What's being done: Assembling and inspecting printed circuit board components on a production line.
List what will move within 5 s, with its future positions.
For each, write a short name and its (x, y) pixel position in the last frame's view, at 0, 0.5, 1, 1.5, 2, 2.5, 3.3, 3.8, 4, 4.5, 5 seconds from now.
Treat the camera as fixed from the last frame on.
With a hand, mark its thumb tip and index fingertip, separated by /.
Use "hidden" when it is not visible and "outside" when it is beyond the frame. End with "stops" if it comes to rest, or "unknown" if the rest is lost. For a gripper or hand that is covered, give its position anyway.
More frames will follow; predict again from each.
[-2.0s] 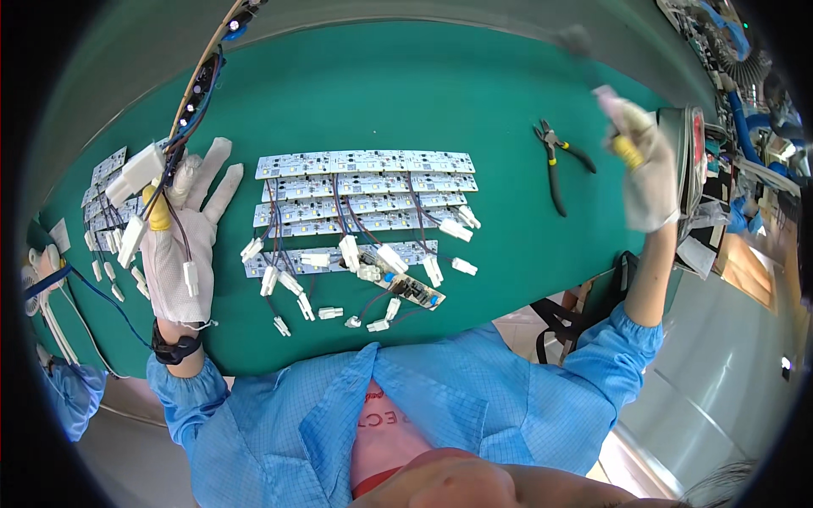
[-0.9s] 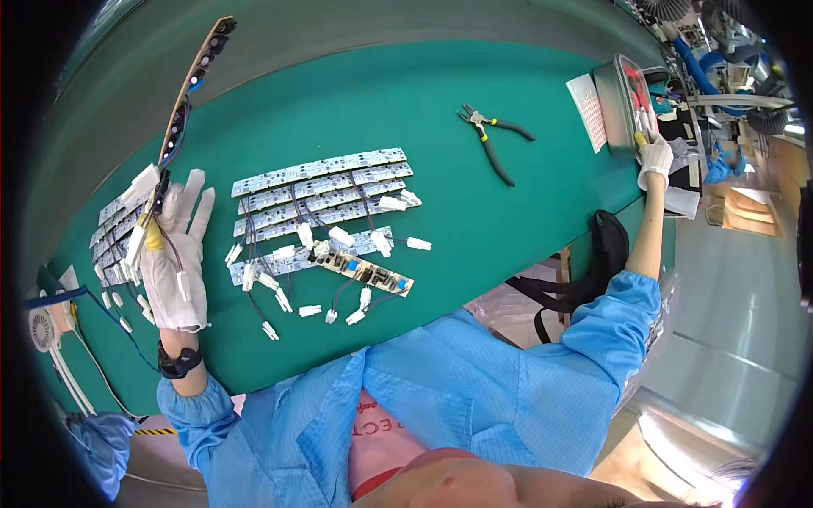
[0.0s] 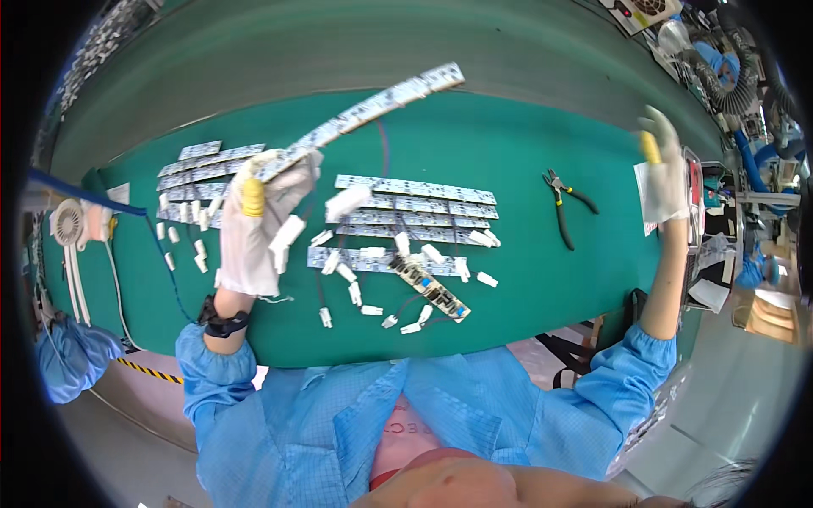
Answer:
long white LED circuit strip with three wired connectors: (356, 117) (378, 182) (392, 197) (389, 202) (379, 203) (372, 206) (378, 200) (364, 212) (362, 215) (369, 209) (368, 223)
left hand: (253, 177)/(283, 152) (313, 218)/(301, 171) (311, 247)/(302, 191) (302, 255)/(300, 195) (300, 234)/(294, 193) (273, 223)/(273, 176) (264, 192)/(268, 156) (265, 237)/(251, 173) (259, 242)/(248, 179) (263, 211)/(263, 169) (262, 235)/(244, 179)
right hand: (645, 134)/(650, 108) (542, 134)/(464, 138) (502, 175)/(487, 157) (501, 190)/(495, 165) (515, 197)/(497, 177) (499, 205)/(488, 175) (493, 215)/(469, 176) (500, 204)/(483, 176) (507, 205)/(483, 179) (508, 214)/(489, 184) (517, 218)/(492, 176)

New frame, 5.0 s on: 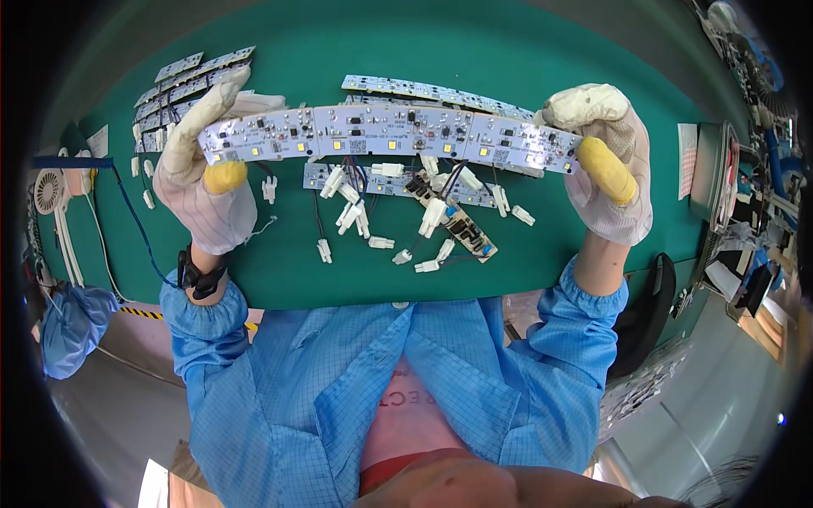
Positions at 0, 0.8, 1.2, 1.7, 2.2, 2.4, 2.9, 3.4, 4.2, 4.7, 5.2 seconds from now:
long white LED circuit strip with three wired connectors: (391, 132) (391, 148) (394, 123) (401, 120) (395, 132) (411, 143) (396, 120) (389, 110) (396, 96) (388, 100) (395, 90)
left hand: (242, 154)/(222, 84) (241, 161)/(220, 99) (234, 128)/(245, 83) (235, 132)/(253, 91) (246, 134)/(243, 79) (262, 123)/(251, 73) (255, 133)/(247, 74) (268, 155)/(264, 82) (236, 101)/(247, 57) (269, 154)/(261, 77) (251, 116)/(268, 59)
right hand: (593, 152)/(558, 93) (573, 179)/(567, 126) (583, 158)/(549, 100) (569, 142)/(539, 108) (584, 170)/(536, 111) (590, 216)/(552, 108) (578, 147)/(549, 99) (574, 124)/(549, 85) (574, 139)/(529, 90) (544, 119)/(541, 83) (568, 112)/(540, 70)

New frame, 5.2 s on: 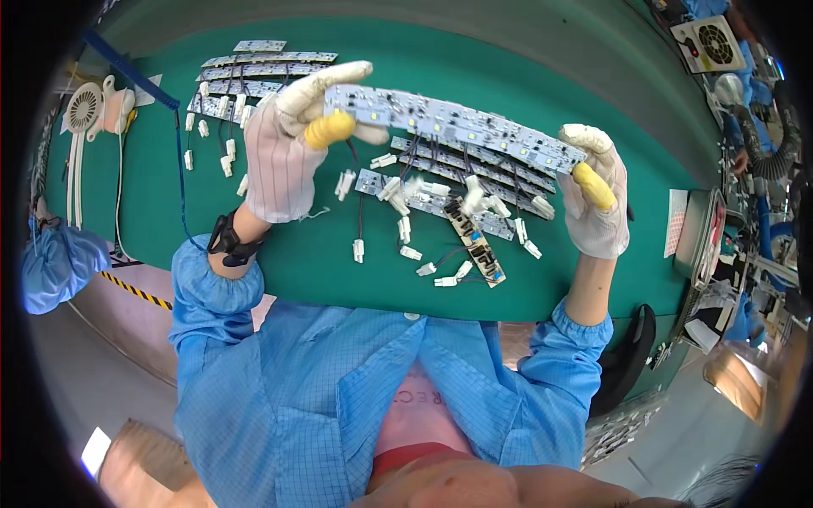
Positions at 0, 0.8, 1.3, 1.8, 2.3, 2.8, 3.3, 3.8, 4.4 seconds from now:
long white LED circuit strip with three wired connectors: (460, 123) (466, 125) (455, 117) (403, 80) (273, 37) hidden hidden hidden hidden
bunch of white LED circuit strips with wires: (258, 76) (258, 76) (258, 76) (258, 76) (261, 77) outside outside stops
white LED circuit strip with wired connectors: (491, 143) (491, 143) (491, 143) (491, 143) (491, 143) (491, 143) (456, 131) (475, 96) (475, 146)
left hand: (354, 108)/(362, 68) (354, 110)/(369, 101) (323, 81)/(344, 68) (301, 48)/(316, 24) (231, 89)/(239, 23) outside (287, 7)/outside (315, 73)/(343, 49) (365, 128)/(371, 98)
right hand: (580, 163)/(561, 129) (558, 156)/(553, 146) (568, 155)/(545, 156) (552, 182)/(548, 130) (551, 153)/(538, 120) (542, 174)/(528, 146) (508, 150)/(509, 131) (532, 147)/(529, 134) (547, 147)/(539, 131)

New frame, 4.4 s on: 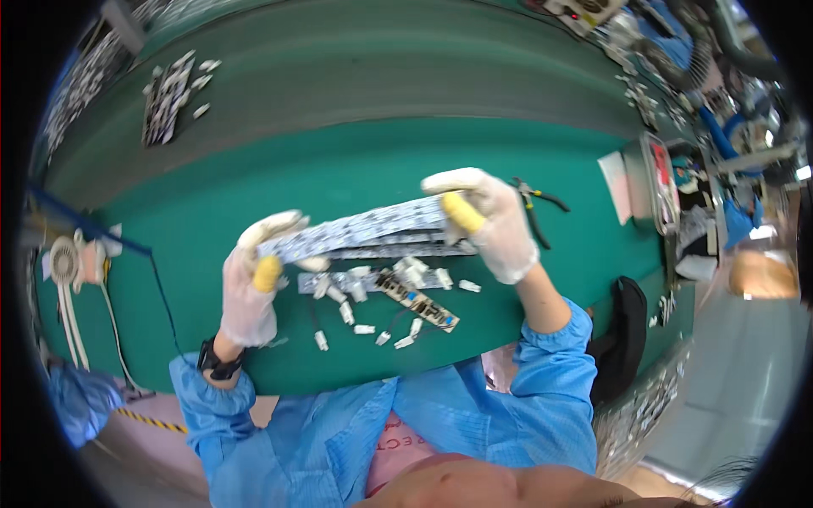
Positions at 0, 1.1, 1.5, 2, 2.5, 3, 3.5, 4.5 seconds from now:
white LED circuit strip with wired connectors: (381, 222) (396, 228) (398, 195) stops
short white LED circuit board segment: hidden (274, 240) (254, 225) (257, 222) (262, 222) (258, 210) (321, 267) (323, 284)
left hand: (280, 250)/(285, 215) (280, 237)/(282, 218) (248, 223)/(252, 211) (250, 215)/(257, 204) (259, 214)/(265, 206) (271, 225)/(263, 183) (324, 283)/(335, 252) (318, 299)/(330, 248)
right hand: (440, 197)/(430, 185) (453, 219)/(449, 193) (526, 133)/(539, 107) (622, 167)/(626, 153) (618, 166)/(624, 149) (609, 148)/(626, 121) (351, 272)/(280, 252) (323, 253)/(299, 182)

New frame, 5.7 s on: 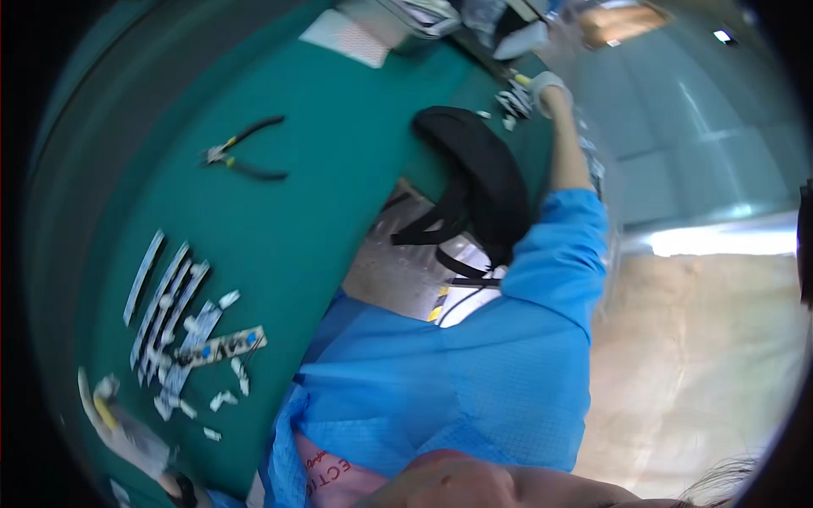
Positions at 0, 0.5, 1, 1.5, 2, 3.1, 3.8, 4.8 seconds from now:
white LED circuit strip with wired connectors: hidden (159, 257) (145, 339) (144, 349) (154, 339) (147, 357) (146, 356) (140, 342)
left hand: (100, 400)/(82, 371) (123, 390)/(110, 362) (128, 410)/(121, 371) (139, 425)/(115, 382) (160, 422)/(121, 390) (131, 427)/(109, 393) (141, 429)/(109, 398) (134, 423)/(107, 391)
right hand: (525, 88)/(537, 87) (173, 251)/(151, 238) (160, 371)/(101, 339) (119, 337)/(104, 286) (133, 327)/(126, 296) (135, 367)/(119, 332) (127, 358)/(119, 312) (136, 341)/(123, 301)

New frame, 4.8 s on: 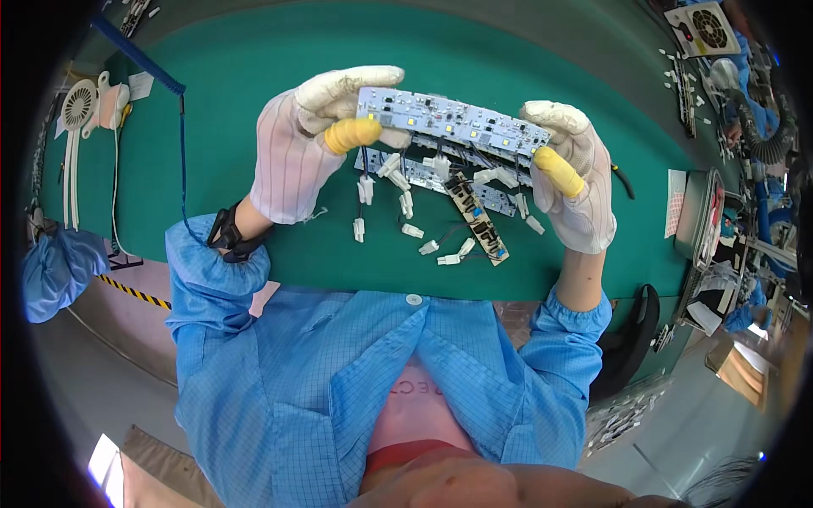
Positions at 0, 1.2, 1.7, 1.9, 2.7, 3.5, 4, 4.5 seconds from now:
white LED circuit strip with wired connectors: (455, 121) (450, 119) (461, 123) (457, 124) (458, 129) (449, 114) (264, 68) (262, 59)
long white LED circuit strip with three wired connectors: hidden hidden hidden hidden hidden hidden (467, 128) (460, 107)
left hand: (381, 129)/(390, 73) (373, 115)/(381, 62) (371, 111)/(377, 70) (358, 105)/(365, 63) (376, 126)/(381, 108) (356, 97)/(392, 69) (218, 57)/(230, 32) (358, 88)/(383, 70)
right hand: (543, 156)/(529, 111) (545, 172)/(527, 114) (548, 175)/(529, 117) (536, 174)/(524, 112) (549, 135)/(516, 132) (528, 136)/(506, 123) (530, 144)/(524, 130) (530, 148)/(578, 88)

